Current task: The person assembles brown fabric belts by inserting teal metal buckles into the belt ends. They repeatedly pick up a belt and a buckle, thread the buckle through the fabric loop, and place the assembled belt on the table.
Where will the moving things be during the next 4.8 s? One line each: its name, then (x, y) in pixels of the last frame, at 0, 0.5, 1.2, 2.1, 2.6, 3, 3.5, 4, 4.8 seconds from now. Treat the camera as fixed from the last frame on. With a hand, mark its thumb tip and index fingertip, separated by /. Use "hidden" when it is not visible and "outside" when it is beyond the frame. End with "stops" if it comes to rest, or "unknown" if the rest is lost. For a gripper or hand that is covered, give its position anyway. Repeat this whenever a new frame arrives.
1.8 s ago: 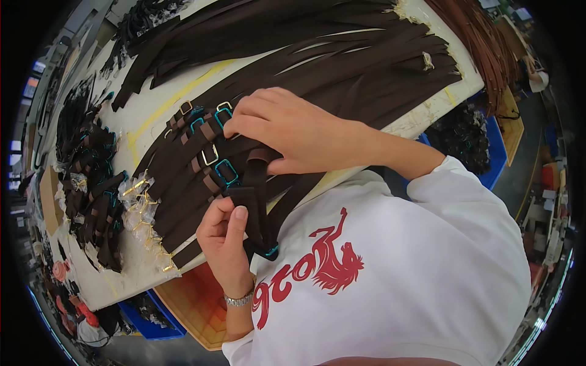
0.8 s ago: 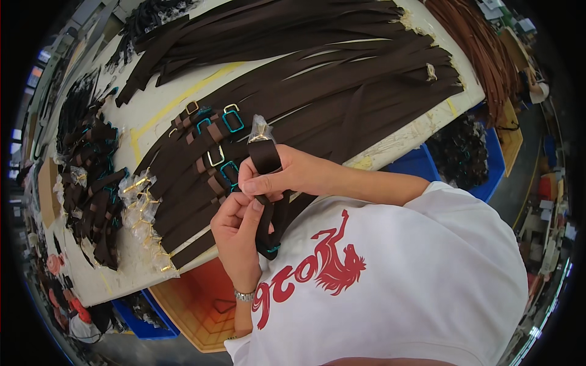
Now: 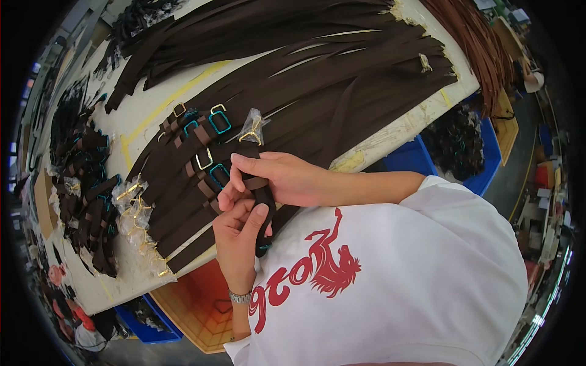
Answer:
brown fabric belt with teal buckle: (267, 203) (271, 214) (267, 221) (243, 227) (256, 260) (287, 273) (295, 265) (252, 269) (271, 263)
left hand: (261, 203)/(266, 206) (253, 197)/(252, 201) (221, 221)/(217, 210) (196, 248)/(217, 254) (218, 277)/(224, 278) (261, 293)/(255, 273) (270, 284)/(265, 266) (246, 264)/(245, 263) (277, 283)/(267, 239)
right hand: (237, 150)/(245, 188) (239, 161)/(247, 200) (223, 201)/(240, 236) (267, 236)/(261, 205) (274, 256)/(272, 250) (308, 266)/(313, 257) (314, 265)/(316, 256) (287, 279)/(267, 275) (274, 272)/(318, 276)

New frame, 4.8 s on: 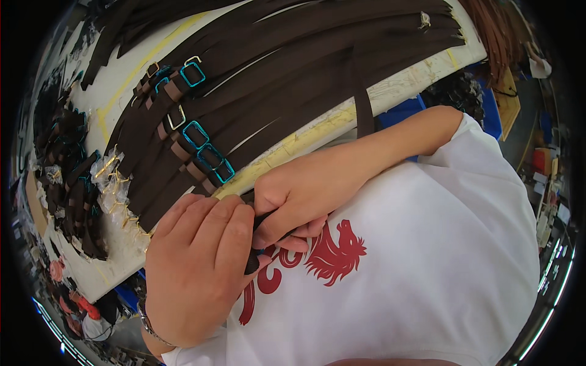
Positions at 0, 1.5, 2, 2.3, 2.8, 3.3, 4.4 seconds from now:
brown fabric belt with teal buckle: (259, 229) (255, 213) (266, 179) (257, 66) (289, 25) (279, 32) (279, 32)
left hand: (261, 258)/(245, 207) (267, 234)/(245, 218) (208, 230)/(203, 231) (97, 198)/(97, 218) (111, 156)/(108, 169) (138, 155)/(130, 153) (53, 107)/(59, 97)
right hand: (256, 245)/(308, 249) (279, 235)/(272, 202) (284, 190)/(292, 177) (377, 11)/(400, 28) outside outside outside

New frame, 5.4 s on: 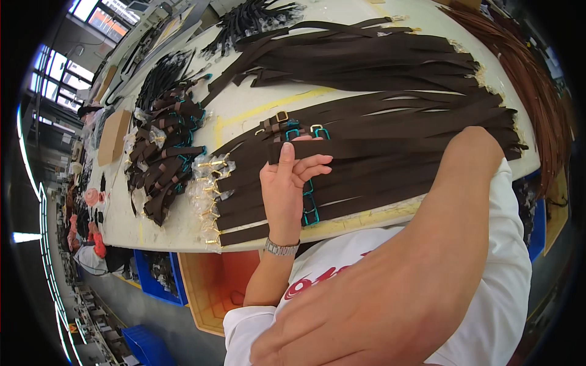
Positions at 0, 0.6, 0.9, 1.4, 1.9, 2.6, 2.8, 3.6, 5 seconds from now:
long brown fabric belt strap: (362, 148) (310, 158) (322, 157) (313, 156) (290, 144) (312, 144) (320, 137) (362, 197) (337, 257)
teal buckle on short brown strap: hidden hidden hidden (158, 171) (258, 163) (285, 156) (294, 160) (285, 198) (311, 253)
left hand: (285, 143)/(309, 142) (291, 156)/(308, 154) (192, 155)/(191, 155) (157, 173)/(158, 166) (251, 160)/(255, 157) (274, 163)/(275, 152) (285, 175)/(286, 149) (295, 212)/(277, 177) (310, 266)/(309, 237)
right hand: (330, 352)/(275, 364) (304, 167)/(288, 131) (328, 171)/(318, 179) (315, 179)/(309, 188) (270, 160)/(271, 166) (290, 154)/(292, 165) (298, 165)/(306, 162) (320, 190)/(328, 214) (318, 252)/(326, 269)

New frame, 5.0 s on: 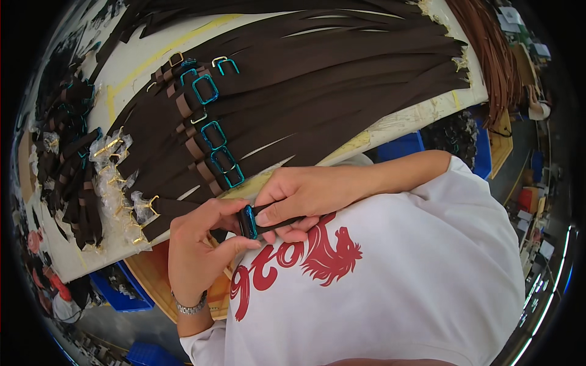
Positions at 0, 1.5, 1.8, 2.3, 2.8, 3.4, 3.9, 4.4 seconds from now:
long brown fabric belt strap: (284, 221) (202, 163) (52, 179) (209, 168) (231, 214) (260, 196) (263, 213) (258, 208)
teal buckle on short brown strap: (248, 222) (174, 189) (26, 208) (198, 203) (203, 227) (217, 203) (247, 232) (234, 218)
left hand: (252, 238)/(241, 201) (168, 221)/(162, 159) unknown
right hand: (258, 222)/(274, 240) (187, 219)/(141, 161) (84, 208)/(56, 154) (220, 178)/(199, 159) (206, 230)/(185, 209) (235, 210)/(233, 214) (253, 230)/(253, 231) (259, 230)/(235, 201)

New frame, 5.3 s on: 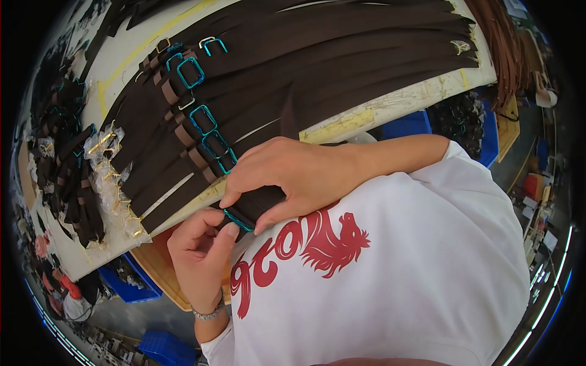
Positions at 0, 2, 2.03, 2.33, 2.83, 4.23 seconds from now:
long brown fabric belt strap: (259, 201) (233, 184) (234, 170) (229, 158) (224, 168) (235, 157)
teal buckle on short brown strap: (237, 221) (222, 243) (229, 228) (227, 206) (232, 200) (223, 198)
left hand: (232, 228)/(227, 219) (159, 226)/(172, 198) (167, 199)/(178, 179) (213, 144)/(215, 132) (194, 148)/(205, 145) (227, 154)/(232, 157)
right hand: (265, 233)/(235, 204) (329, 106)/(295, 88) (322, 78)/(285, 68) (224, 44)/(191, 42) (185, 90)/(167, 108) (198, 97)/(191, 131)

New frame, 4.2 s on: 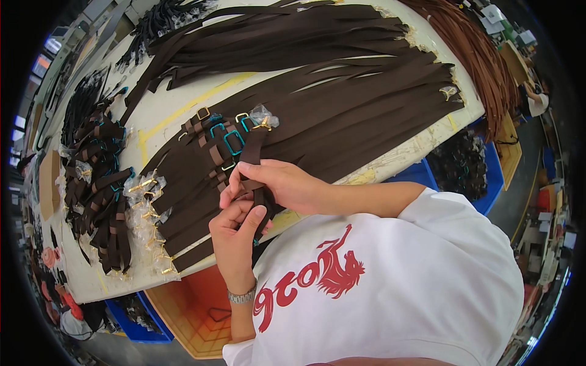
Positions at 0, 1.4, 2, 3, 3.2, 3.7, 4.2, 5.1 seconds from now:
long brown fabric belt strap: (267, 209) (295, 237) (273, 245) (291, 252) (289, 259) (287, 255) (277, 223) (306, 248)
teal buckle on short brown strap: (256, 240) (305, 238) (297, 236) (312, 221) (301, 241) (296, 236) (292, 241) (283, 249)
left hand: (260, 207)/(264, 210) (241, 234)/(239, 223) (219, 255)/(228, 260) (228, 276)/(218, 275) (248, 283)/(240, 271) (252, 275)/(247, 261) (260, 249)/(247, 224) (291, 271)/(279, 221)
right hand: (242, 160)/(235, 186) (259, 246)/(282, 249) (284, 250)/(285, 223) (327, 250)/(328, 242) (321, 257)/(319, 248) (312, 263)/(313, 255) (285, 238)/(295, 233) (289, 258)/(308, 264)

